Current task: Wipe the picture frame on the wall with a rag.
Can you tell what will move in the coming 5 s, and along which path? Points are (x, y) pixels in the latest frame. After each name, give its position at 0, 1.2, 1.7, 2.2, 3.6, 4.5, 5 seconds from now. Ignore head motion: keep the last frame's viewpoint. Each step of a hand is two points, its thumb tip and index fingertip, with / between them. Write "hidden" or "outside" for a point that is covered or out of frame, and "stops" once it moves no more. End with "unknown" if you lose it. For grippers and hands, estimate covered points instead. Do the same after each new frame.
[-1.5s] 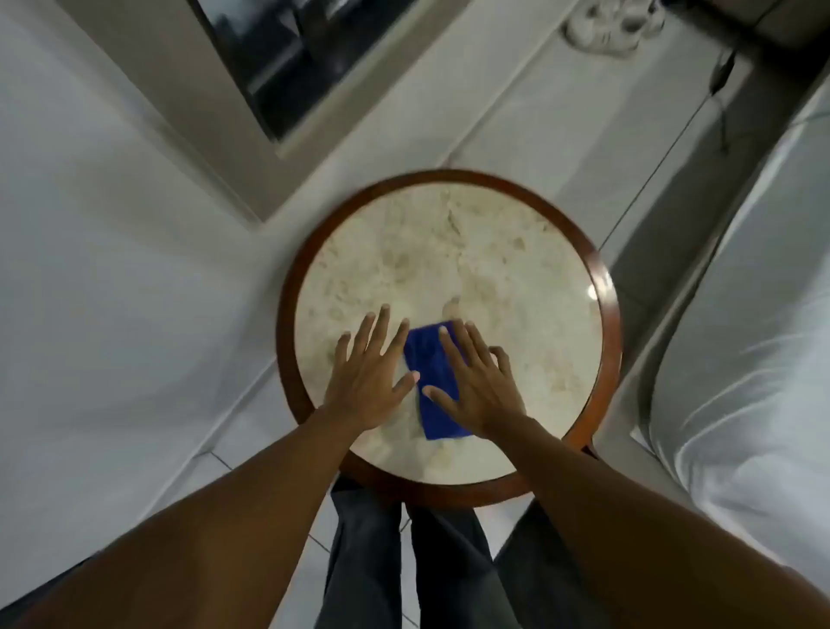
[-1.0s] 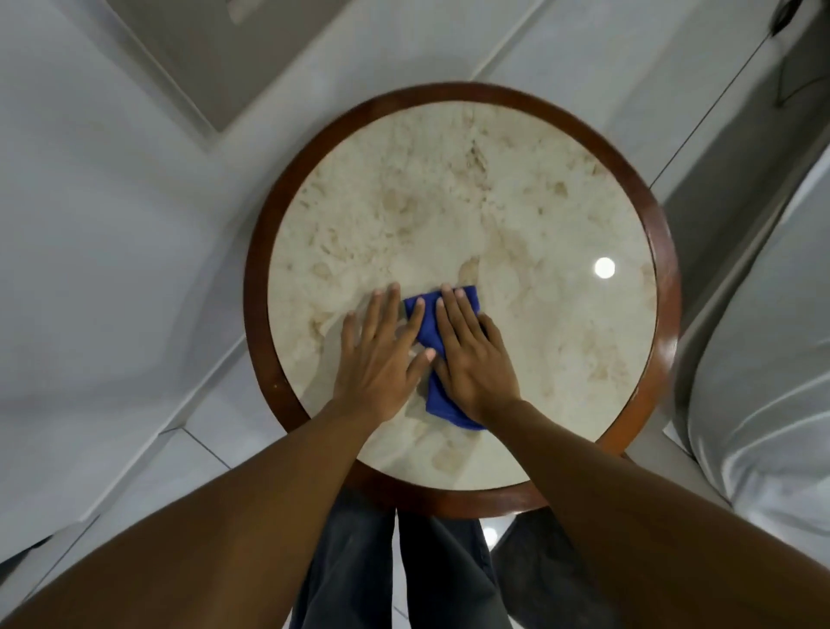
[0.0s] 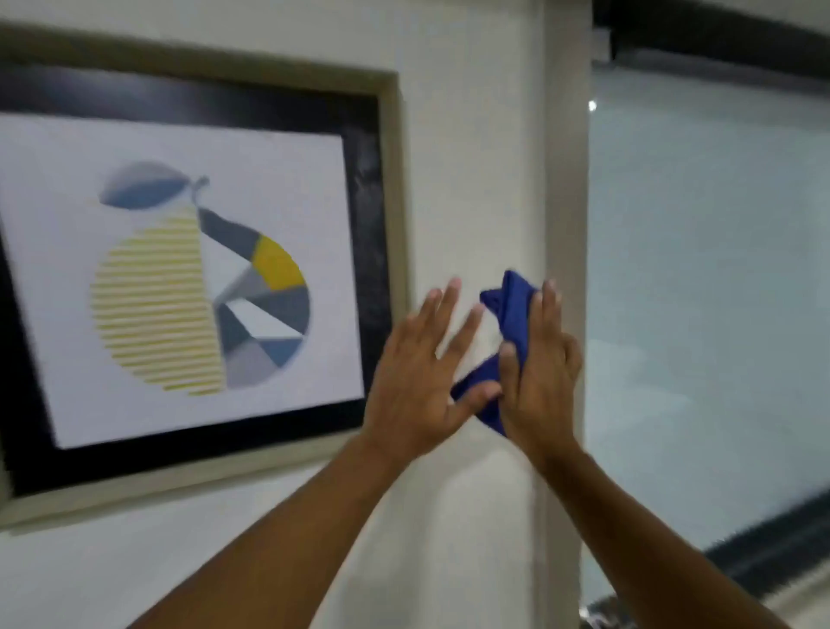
blue rag: (506, 350) (364, 231) (376, 377) (346, 183) (361, 363) (365, 284) (361, 278)
left hand: (481, 368)/(457, 290) (302, 327)/(285, 262) (302, 331)/(283, 267) (304, 331)/(285, 265) (302, 349)/(287, 291) stops
right hand: (510, 329)/(541, 280) (346, 204)/(381, 158) (358, 357)/(388, 325) (336, 162)/(360, 124) (351, 359)/(374, 318) (364, 279)/(380, 243) (354, 254)/(367, 211)

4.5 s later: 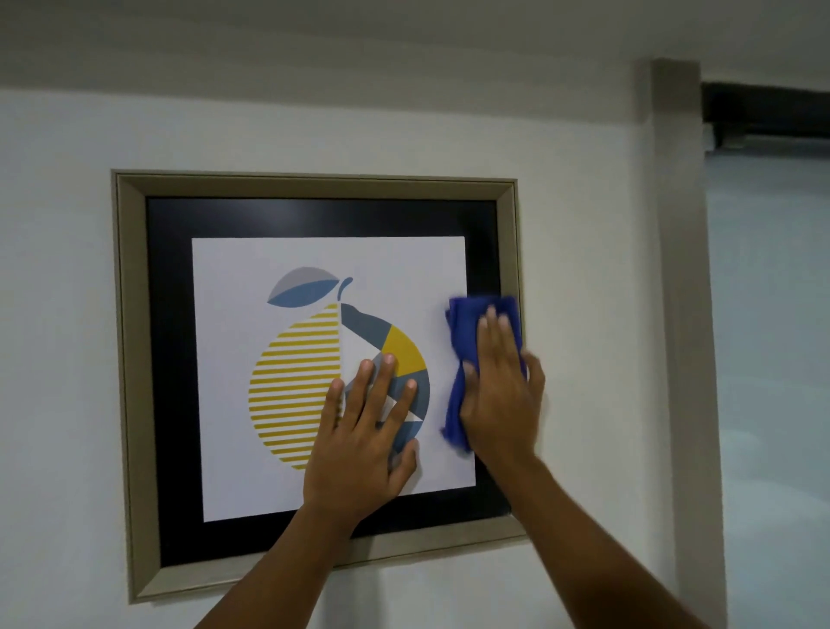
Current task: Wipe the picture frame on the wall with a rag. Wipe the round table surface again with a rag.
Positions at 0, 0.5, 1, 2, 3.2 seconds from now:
blue rag: (476, 370) (475, 364) (455, 266) (522, 494) outside
left hand: (410, 434)/(403, 374) (412, 438)/(404, 376) (411, 436)/(406, 378) (470, 496)/(450, 427) outside
right hand: (476, 365)/(492, 328) (469, 340)/(481, 299) (452, 255)/(457, 220) (522, 491)/(530, 445) outside

